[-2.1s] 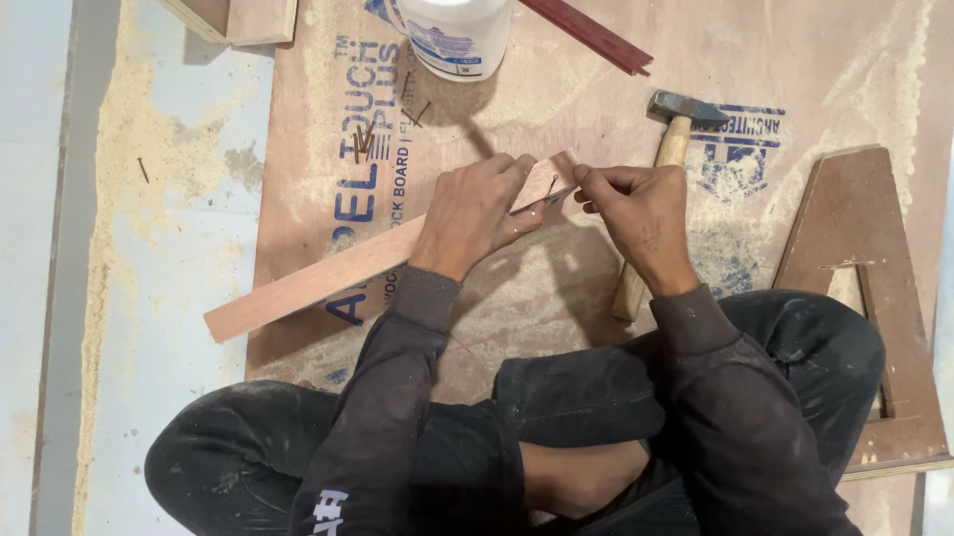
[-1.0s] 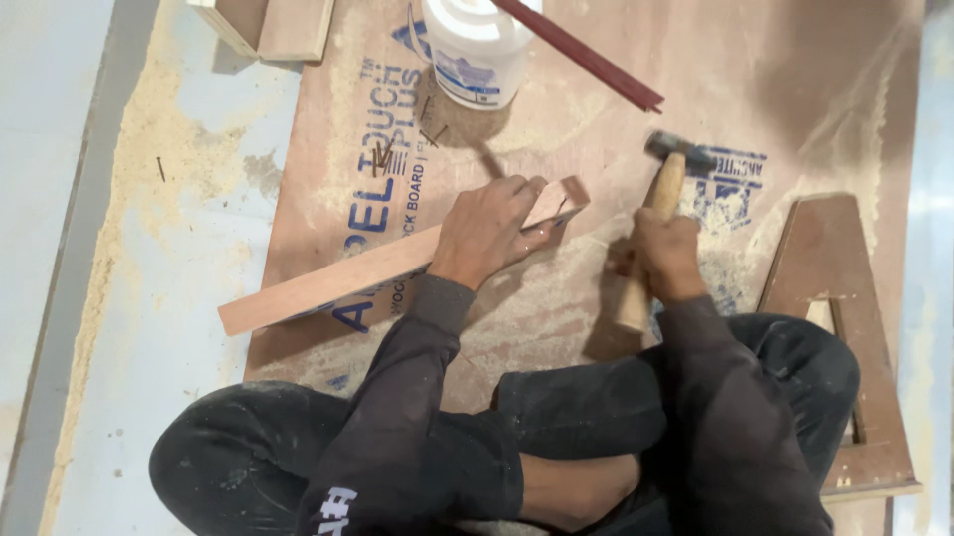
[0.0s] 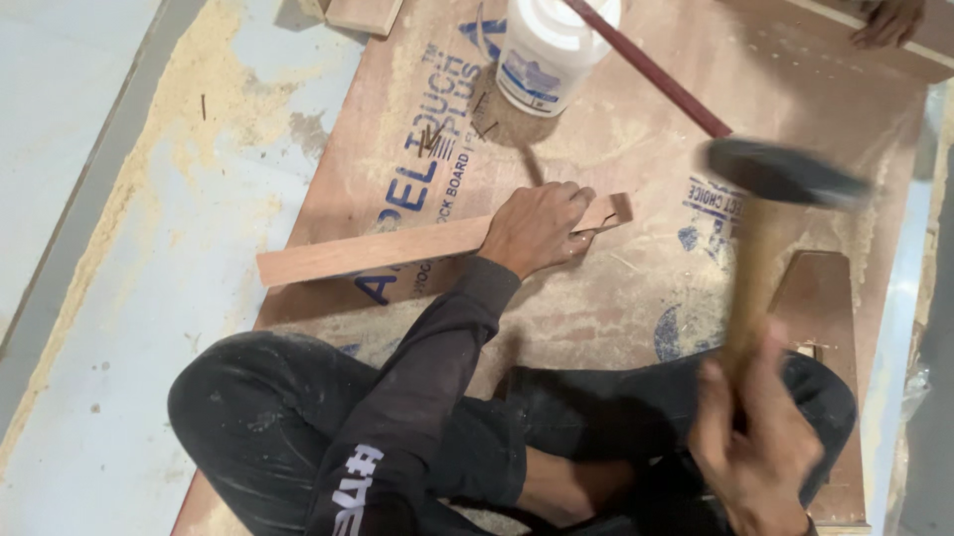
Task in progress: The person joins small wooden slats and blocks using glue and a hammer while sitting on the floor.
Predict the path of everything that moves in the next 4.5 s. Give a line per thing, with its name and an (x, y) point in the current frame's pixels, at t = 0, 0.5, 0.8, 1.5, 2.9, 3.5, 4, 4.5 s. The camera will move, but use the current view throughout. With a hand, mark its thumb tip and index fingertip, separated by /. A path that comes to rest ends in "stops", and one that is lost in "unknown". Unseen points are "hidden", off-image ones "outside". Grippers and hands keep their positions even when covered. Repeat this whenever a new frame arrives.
wooden-handled hammer: (757, 268) (867, 317) (683, 271) (784, 502) (849, 392) (836, 385) (692, 340) (636, 306)
wooden slat on board assembly: (444, 238) (445, 239) (446, 241) (448, 244) (445, 236) (621, 349) (427, 222) (414, 225)
left hand: (585, 238)/(585, 195) (589, 238)/(586, 199) (588, 237)/(588, 199) (563, 220)/(567, 206) (580, 233)/(587, 208) (625, 402)/(612, 325) (544, 222)/(550, 206) (542, 229)/(537, 210)
right hand: (702, 363)/(743, 318) (729, 403)/(755, 359) (682, 374)/(704, 321) (718, 430)/(764, 381) (728, 464)/(782, 431) (756, 416)/(821, 405) (663, 423)/(704, 379) (614, 366)/(650, 318)

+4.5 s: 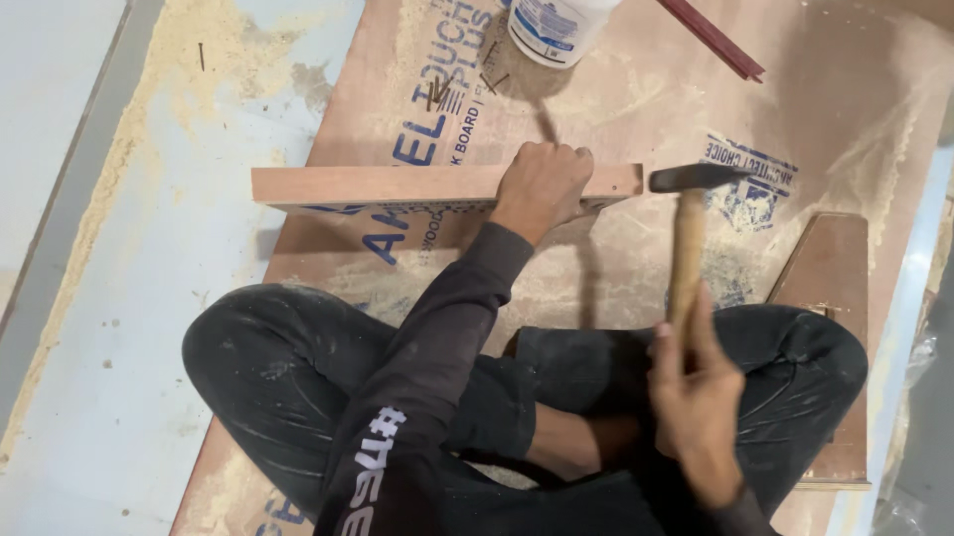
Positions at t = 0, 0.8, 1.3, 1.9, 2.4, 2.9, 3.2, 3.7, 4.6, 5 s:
wooden-handled hammer: (686, 261) (695, 307) (625, 304) (625, 304) (625, 304) (633, 297) (663, 299) (659, 299) (706, 313) (681, 267)
wooden slat on board assembly: (447, 185) (459, 178) (545, 183) (527, 201) (541, 191) (551, 193) (549, 196) (556, 189) (543, 191) (543, 194)
small dark nail: hidden hidden hidden hidden (569, 158) (554, 176) (550, 176) (560, 183) stops
left hand: (578, 190)/(574, 170) (585, 210)/(577, 158) (560, 210)/(552, 175) (507, 83)/(499, 72) (569, 165)/(566, 151) (575, 169)/(578, 151) (559, 172)/(575, 165) (562, 183)/(576, 180) (572, 182)/(576, 182) (570, 186)/(573, 185)
right hand: (655, 326)/(694, 277) (692, 300)/(685, 275) (650, 194)/(719, 140) (688, 169)/(689, 146) (703, 168)/(718, 148) (609, 270)/(605, 286) (635, 270)/(634, 274) (631, 271)/(633, 277) (693, 325)/(657, 335) (667, 299)/(672, 292)

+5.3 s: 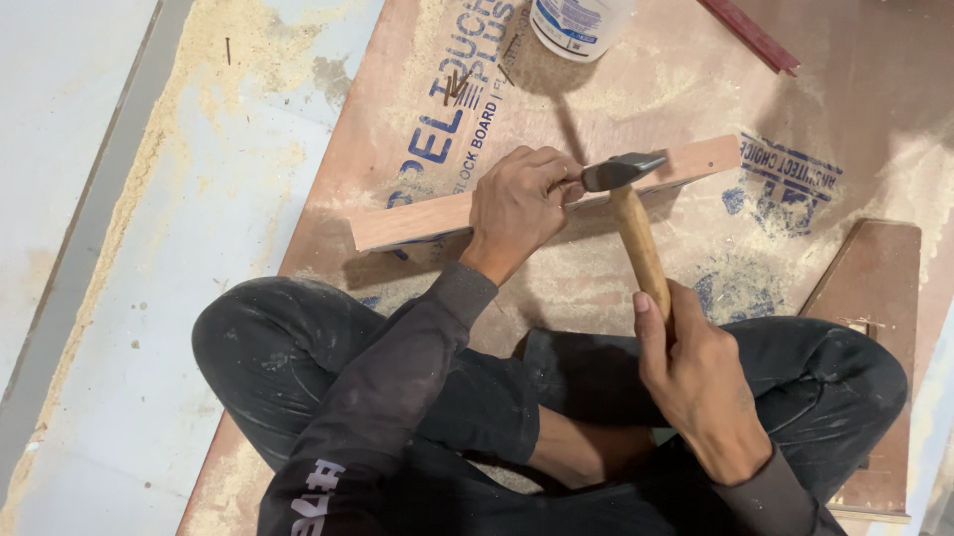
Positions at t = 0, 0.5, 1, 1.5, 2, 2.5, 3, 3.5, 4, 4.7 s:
wooden-handled hammer: (645, 265) (649, 252) (678, 254) (669, 259) (659, 263) (653, 267) (656, 272) (637, 269) (655, 276) (642, 248)
left hand: (578, 185)/(580, 178) (578, 185)/(579, 179) (575, 186)/(574, 173) (568, 210)/(566, 164) (562, 206)/(553, 168) (581, 207)/(549, 179) (557, 212)/(555, 175) (560, 210)/(554, 176) (558, 210)/(548, 177) (563, 209)/(556, 172)
right hand: (644, 300)/(657, 287) (652, 295)/(664, 291) (669, 284)/(680, 288) (658, 276)/(663, 285) (653, 287)/(661, 292) (647, 289)/(657, 299) (649, 291)/(656, 295) (641, 302)/(655, 284) (653, 312)/(663, 303) (666, 292)/(681, 316)

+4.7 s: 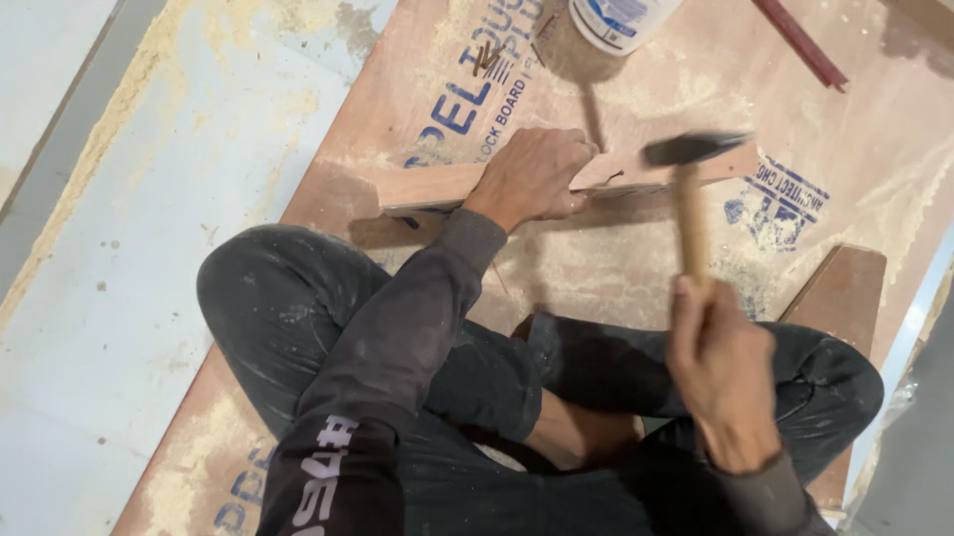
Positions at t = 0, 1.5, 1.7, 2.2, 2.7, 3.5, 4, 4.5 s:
wooden-handled hammer: (693, 238) (691, 241) (875, 279) (660, 261) (656, 259) (669, 253) (679, 257) (679, 261)
wooden slat on board assembly: (568, 173) (577, 169) (569, 169) (559, 182) (609, 168) (623, 164) stops
small dark nail: hidden hidden hidden hidden hidden hidden outside (429, 159)
left hand: (584, 197)/(583, 159) (565, 186)/(571, 171) (563, 178)/(568, 165) (589, 197)/(610, 140) (594, 177)/(622, 136) (488, 37)/(479, 37) outside (435, 146)/(429, 141)
right hand: (685, 286)/(689, 310) (671, 279)/(673, 312) (743, 308)/(723, 327) (643, 273)/(650, 302) (641, 276)/(642, 303) (651, 269)/(649, 300) (667, 269)/(647, 300) (672, 270)/(646, 297)

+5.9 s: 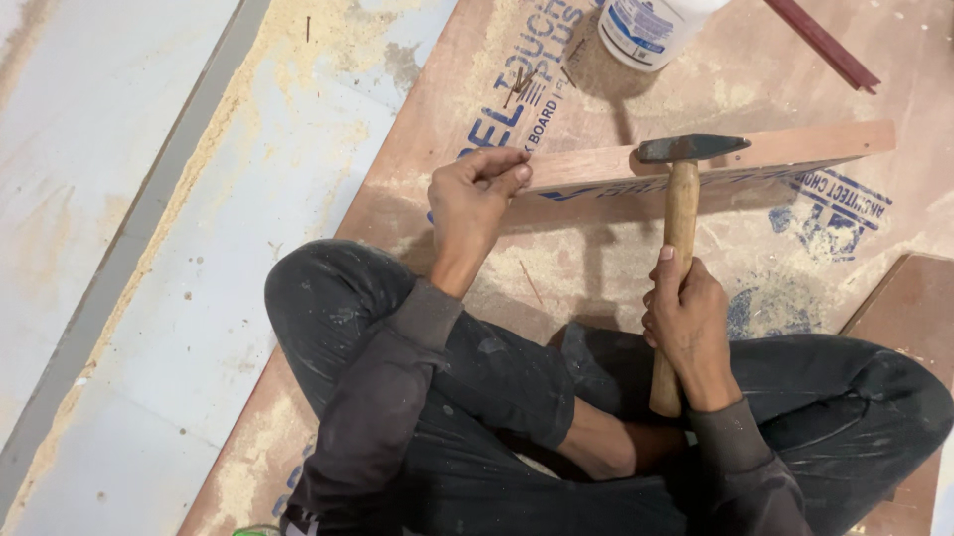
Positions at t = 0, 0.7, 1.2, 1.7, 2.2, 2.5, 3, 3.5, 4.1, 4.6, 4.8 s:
wooden-handled hammer: (678, 238) (941, 150) (923, 148) (869, 252) (682, 241) (671, 225) (670, 237) stops
wooden slat on board assembly: (689, 161) (678, 167) (698, 154) (702, 159) (713, 159) (698, 155) (703, 158) (709, 159) stops
small dark nail: (514, 167) (525, 177) (533, 166) (532, 168) (531, 171) (507, 171) (530, 166) (543, 169) stops
left hand: (524, 169)/(523, 157) (530, 185)/(530, 173) (535, 173)/(537, 160) (528, 167)/(537, 157) (526, 170)/(540, 163) (527, 167)/(538, 157) (528, 165)/(535, 155) (533, 173)/(543, 162) (530, 173)/(553, 169) stops
right hand: (664, 250)/(654, 285) (885, 137)/(884, 160) (893, 137)/(907, 142) (902, 197)/(890, 204) (664, 293)/(705, 238) (662, 277)/(692, 218) (655, 282)/(692, 223) stops

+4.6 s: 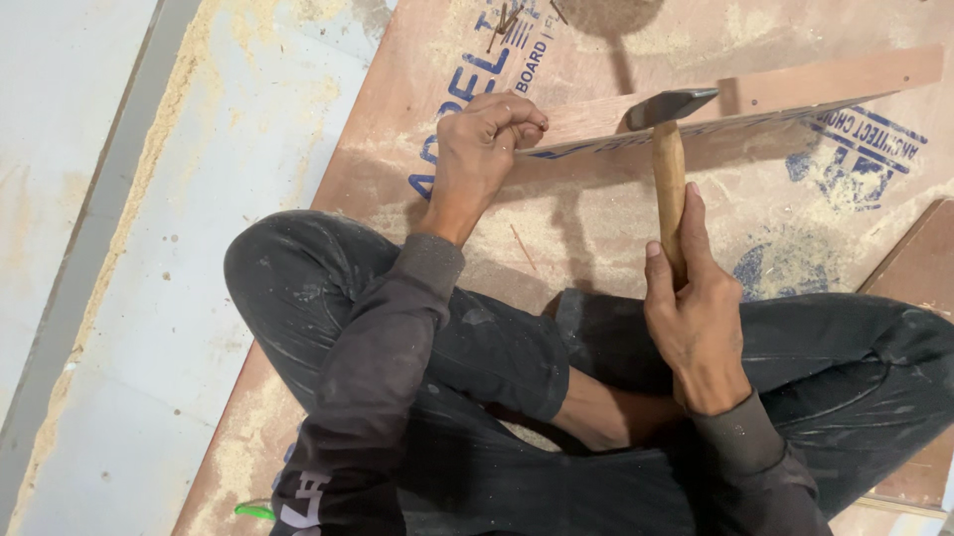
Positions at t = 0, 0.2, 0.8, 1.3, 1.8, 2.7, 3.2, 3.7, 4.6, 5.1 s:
wooden-handled hammer: (671, 197) (669, 195) (599, 181) (613, 180) (599, 186) (619, 176) (620, 176) (595, 172) (597, 170) (647, 123)
wooden slat on board assembly: (723, 101) (721, 100) (720, 98) (713, 99) (709, 97) (702, 92) (706, 92) (701, 99) (693, 94) (700, 97)
left hand: (511, 123)/(540, 118) (516, 122)/(539, 116) (530, 121)/(540, 111) (535, 124)/(538, 113) (535, 123)/(536, 113) (512, 154)/(476, 104) (497, 147)/(512, 86) (517, 144)/(506, 103) (518, 150)/(496, 94) (514, 146)/(495, 95)
right hand: (651, 246)/(695, 181) (651, 248)/(696, 183) (599, 250)/(626, 167) (615, 251)/(641, 174) (602, 255)/(626, 173) (613, 232)/(642, 160) (613, 230)/(644, 160) (594, 238)/(622, 160) (606, 232)/(621, 158) (644, 220)/(679, 140)

